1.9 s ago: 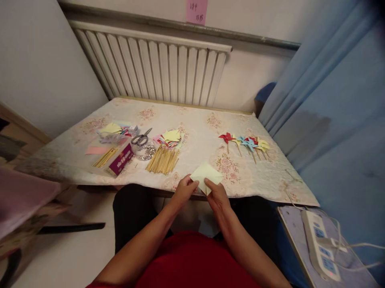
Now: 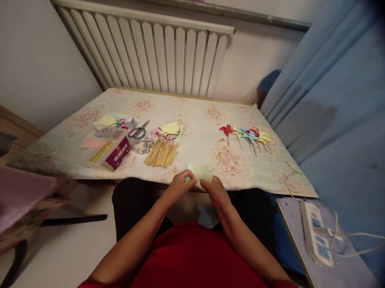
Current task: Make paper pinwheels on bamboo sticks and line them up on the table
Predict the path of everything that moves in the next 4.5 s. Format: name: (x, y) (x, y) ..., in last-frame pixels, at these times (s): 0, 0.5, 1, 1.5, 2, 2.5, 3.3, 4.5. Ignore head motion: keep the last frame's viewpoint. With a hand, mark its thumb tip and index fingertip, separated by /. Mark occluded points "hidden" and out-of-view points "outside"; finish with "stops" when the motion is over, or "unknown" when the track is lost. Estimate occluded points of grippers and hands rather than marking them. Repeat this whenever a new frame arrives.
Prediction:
pale green paper pinwheel: (201, 174) (200, 175) (200, 176) (200, 175) (200, 171) (198, 171) (198, 171) (196, 169)
left hand: (196, 180)/(193, 181) (196, 181)/(193, 183) (196, 181)/(192, 183) (195, 181)/(193, 180) (199, 179)/(198, 175) (199, 175)/(200, 177) (198, 176)/(200, 176) (195, 173)/(195, 177)

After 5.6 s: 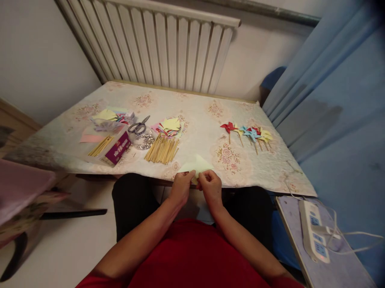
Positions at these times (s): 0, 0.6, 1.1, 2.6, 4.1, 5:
left hand: (196, 171)/(195, 177) (196, 170)/(197, 174) (199, 174)/(202, 176) (198, 163)/(198, 166) (198, 164)/(195, 167) (198, 164)/(194, 167)
right hand: (200, 174)/(202, 179) (203, 173)/(205, 174) (207, 168)/(205, 170) (202, 164)/(200, 158) (201, 163)/(199, 162) (201, 171)/(200, 172)

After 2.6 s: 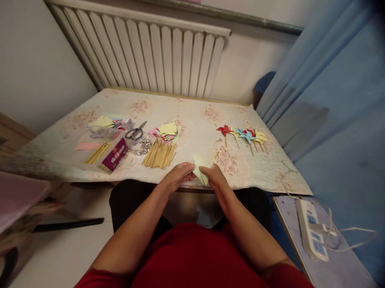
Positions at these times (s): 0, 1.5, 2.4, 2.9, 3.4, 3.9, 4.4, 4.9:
right hand: (200, 168)/(198, 162) (198, 166)/(197, 166) (199, 175)/(197, 175) (199, 170)/(200, 174) (197, 171)/(199, 175) (197, 171)/(197, 175) (196, 172)/(196, 174) (207, 163)/(205, 167)

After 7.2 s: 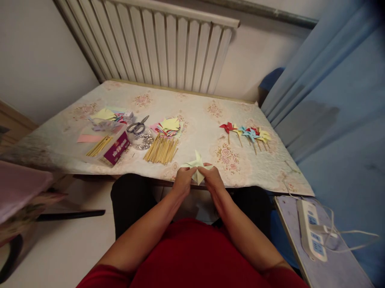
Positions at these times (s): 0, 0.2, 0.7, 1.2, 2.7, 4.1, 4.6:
right hand: (198, 167)/(199, 167) (207, 165)/(206, 166) (202, 177)/(199, 173) (201, 170)/(202, 174) stops

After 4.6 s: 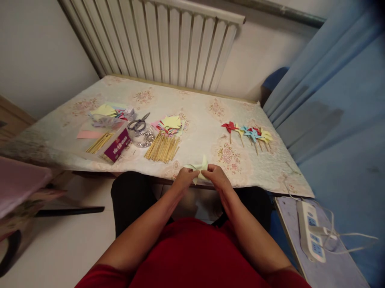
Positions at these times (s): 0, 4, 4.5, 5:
pale green paper pinwheel: (200, 168) (180, 142) stops
left hand: (201, 172)/(201, 174) (180, 144)/(179, 146) (180, 144)/(178, 146) unknown
right hand: (203, 171)/(202, 174) (202, 162)/(199, 164) stops

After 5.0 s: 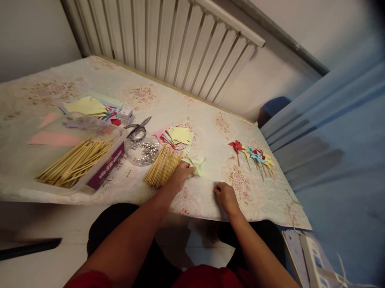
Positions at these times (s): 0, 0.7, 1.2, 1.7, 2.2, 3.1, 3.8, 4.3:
right hand: (217, 189)/(215, 191) (218, 189)/(216, 191) (218, 189)/(216, 191) (218, 189)/(216, 191) (221, 180)/(220, 183) (200, 172)/(199, 174) stops

